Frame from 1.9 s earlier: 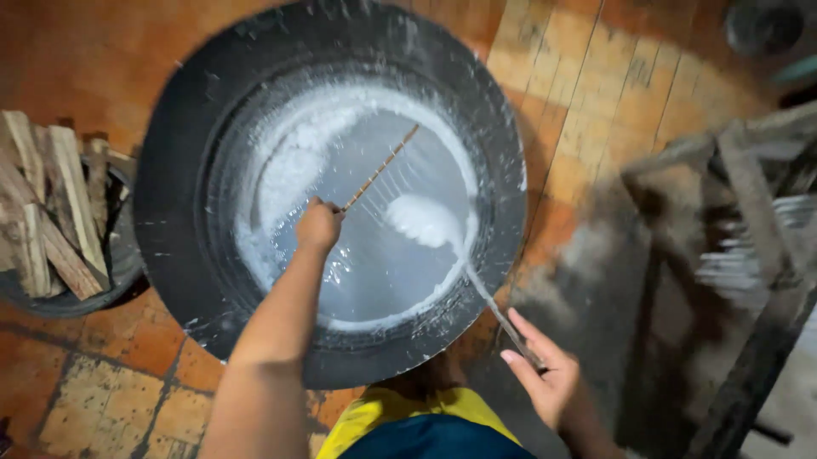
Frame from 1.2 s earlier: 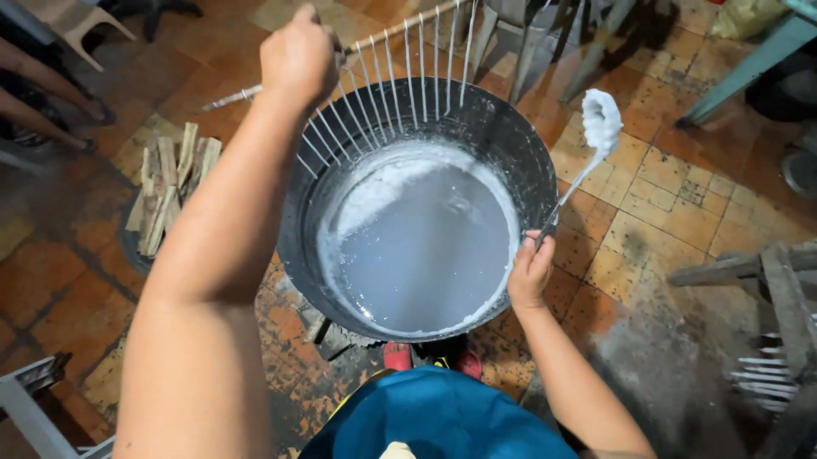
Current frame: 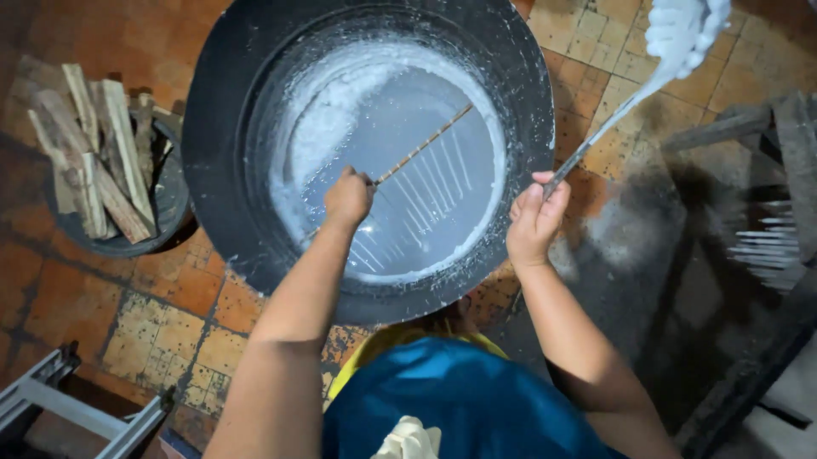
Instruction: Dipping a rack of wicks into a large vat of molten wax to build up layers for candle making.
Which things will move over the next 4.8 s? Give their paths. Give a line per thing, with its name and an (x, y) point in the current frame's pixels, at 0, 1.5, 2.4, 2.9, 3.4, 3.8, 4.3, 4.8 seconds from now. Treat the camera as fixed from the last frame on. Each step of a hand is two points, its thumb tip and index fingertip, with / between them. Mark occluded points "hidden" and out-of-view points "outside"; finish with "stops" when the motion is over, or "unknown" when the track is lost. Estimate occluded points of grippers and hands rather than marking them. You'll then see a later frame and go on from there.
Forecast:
wooden rod with wax-coated wicks: (377, 182) (334, 117) (194, 129) (178, 105) (197, 114) (211, 88) (269, 91) (249, 153)
wax-covered metal ladle: (613, 121) (598, 33) outside outside outside outside outside outside
left hand: (373, 187)/(370, 184) (325, 130)/(322, 126) (179, 147)/(170, 123) (191, 133)/(131, 51) (274, 111)/(255, 93) (100, 58)/outside outside (134, 200)/(115, 184)
right hand: (539, 187)/(535, 178) (544, 116)/(537, 91) outside/(525, 70) outside/(554, 40) outside/(561, 61) outside/(572, 42) outside/(603, 50) outside/(607, 59)

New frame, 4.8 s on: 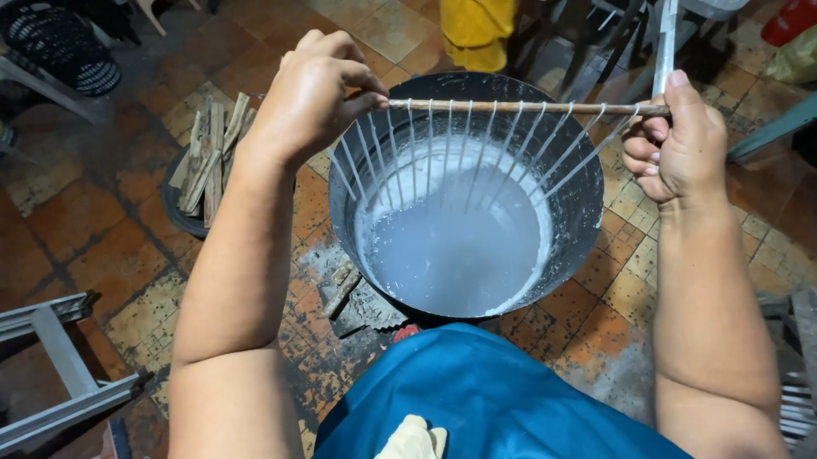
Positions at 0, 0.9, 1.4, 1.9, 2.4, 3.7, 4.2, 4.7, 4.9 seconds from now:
wooden rod with wax-coated wicks: (453, 106) (435, 118) (420, 111) (442, 209) (435, 234) (443, 85) (421, 81) (412, 96) (409, 87)
wax-covered metal ladle: (666, 38) (619, 55) (622, 140) (623, 192) (621, 212) (596, 190) (532, 240) (501, 188) (507, 187)
left hand: (388, 106)/(382, 97) (370, 133)/(370, 111) (394, 120)/(396, 109) (435, 213)/(432, 211) (432, 235)/(428, 233) (422, 85)/(412, 82) (409, 89)/(405, 84) (403, 101)/(397, 97) (398, 94)/(392, 90)
right hand: (677, 71)/(656, 118) (631, 72)/(625, 126) (667, 110)/(691, 83) (583, 243)/(569, 237) (570, 254)/(561, 250) (608, 229)/(607, 217) (551, 235)/(551, 242) (528, 208)/(511, 197) (543, 201)/(521, 193)

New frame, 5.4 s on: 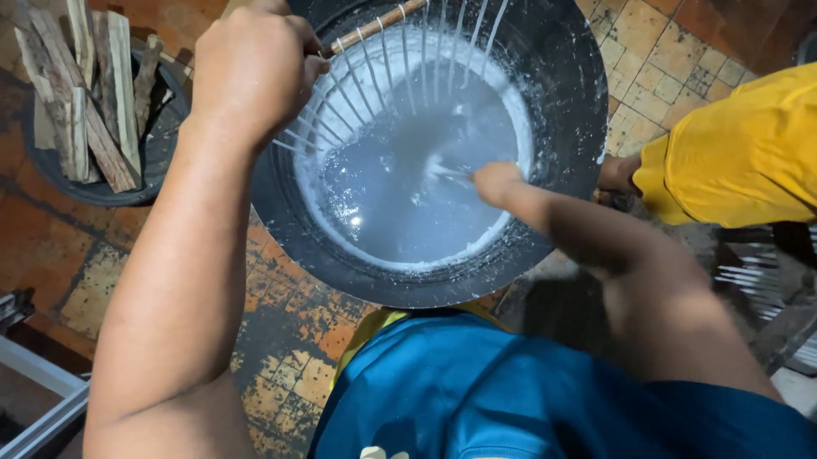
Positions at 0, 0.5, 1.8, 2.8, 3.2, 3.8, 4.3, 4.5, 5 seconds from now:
wooden rod with wax-coated wicks: (336, 47) (339, 52) (410, 168) (399, 143) outside outside (401, 154) (401, 166) (403, 159)
wax-covered metal ladle: (457, 176) (500, 188) (521, 257) (528, 245) (543, 214) (622, 122) (629, 131) (631, 127) (625, 122)
left hand: (321, 60)/(311, 50) (321, 68)/(321, 57) (402, 174)/(395, 174) (393, 151)/(384, 150) outside/(314, 3) outside (395, 162)/(388, 157) (399, 172)/(392, 170) (396, 166)/(389, 164)
right hand: (490, 181)/(473, 184) (524, 197)/(530, 201) (568, 307)/(553, 280) (571, 309)/(561, 274) (553, 284)/(550, 269) (566, 198)/(555, 189) (564, 196)/(559, 188) stops

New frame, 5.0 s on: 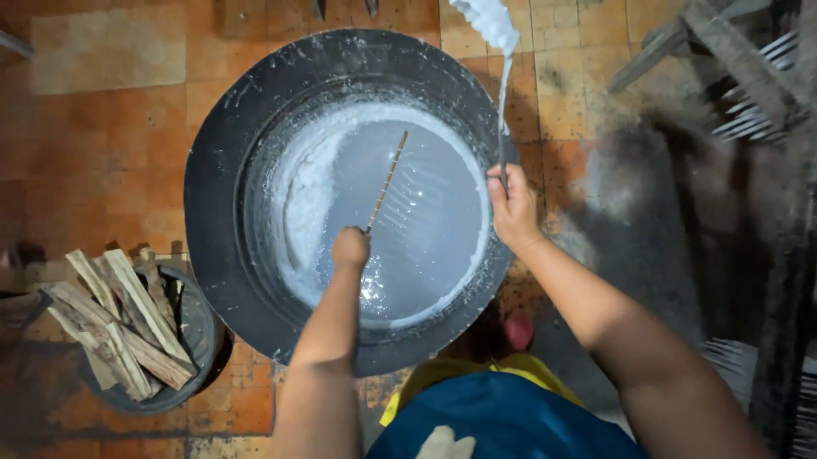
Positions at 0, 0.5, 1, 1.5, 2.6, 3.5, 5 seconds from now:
wooden rod with wax-coated wicks: (370, 226) (310, 194) (261, 263) (307, 446) outside outside outside
wax-covered metal ladle: (503, 92) (702, 196) outside outside outside outside outside
left hand: (368, 235)/(363, 236) (274, 181)/(270, 186) (212, 200)/(205, 183) (243, 318)/(220, 286) outside outside outside
right hand: (495, 177)/(493, 170) (627, 272)/(618, 252) outside outside outside outside outside

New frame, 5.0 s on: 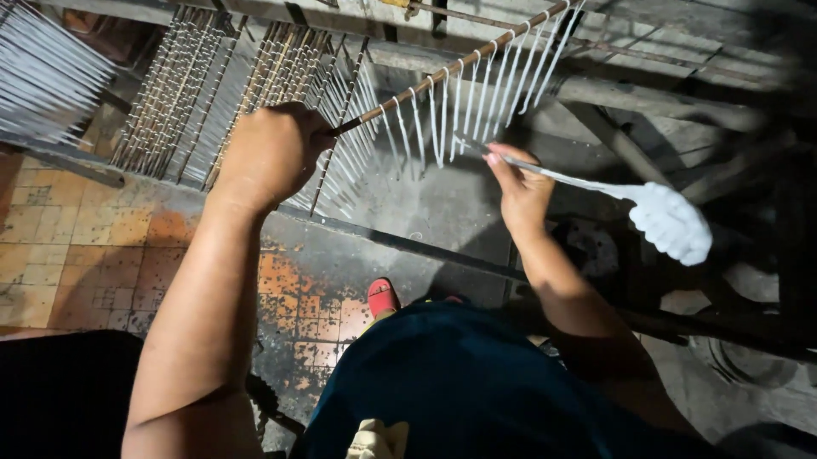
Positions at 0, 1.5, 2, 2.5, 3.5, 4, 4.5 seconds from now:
wooden rod with wax-coated wicks: (396, 102) (411, 142) (392, 145) (371, 134) stops
wax-covered metal ladle: (587, 185) (616, 279) (630, 295) (633, 300) (651, 301) (644, 297) (644, 293)
left hand: (328, 142)/(327, 139) (354, 202)/(358, 198) (361, 218)/(357, 214) (355, 212)/(350, 209) stops
right hand: (490, 156)/(493, 147) (540, 240)/(542, 233) (555, 254)/(557, 247) (558, 260)/(562, 252) (569, 251)/(577, 244) (564, 251)/(574, 242) (562, 247)/(572, 238)

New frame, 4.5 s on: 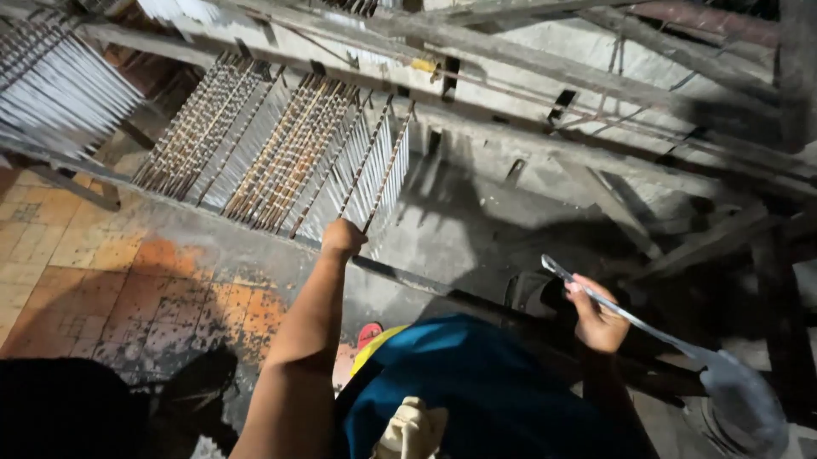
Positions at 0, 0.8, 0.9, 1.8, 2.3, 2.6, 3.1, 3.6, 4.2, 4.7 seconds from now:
wax-covered metal ladle: (651, 330) (657, 318) (656, 309) (547, 228) (502, 243) (493, 260) (500, 263) (498, 190) (302, 157) (11, 250)
wooden rod with thin wicks: hidden hidden hidden hidden hidden hidden (227, 127) (140, 98) outside outside
left hand: (367, 239)/(357, 238) (311, 235)/(308, 236) (301, 258)/(299, 258) (238, 336)/(229, 336) (214, 222)/(215, 219) (238, 194)/(236, 205) (236, 196)/(239, 196) (113, 164)/(110, 169) outside outside
right hand: (571, 284)/(581, 275) (582, 276)/(586, 268) (579, 272)/(582, 263) (500, 244)/(496, 237) (486, 251)/(483, 241) (471, 284)/(472, 265) (477, 291)/(473, 276) (475, 238)/(480, 210) (324, 200)/(311, 186) (72, 276)/(59, 252)

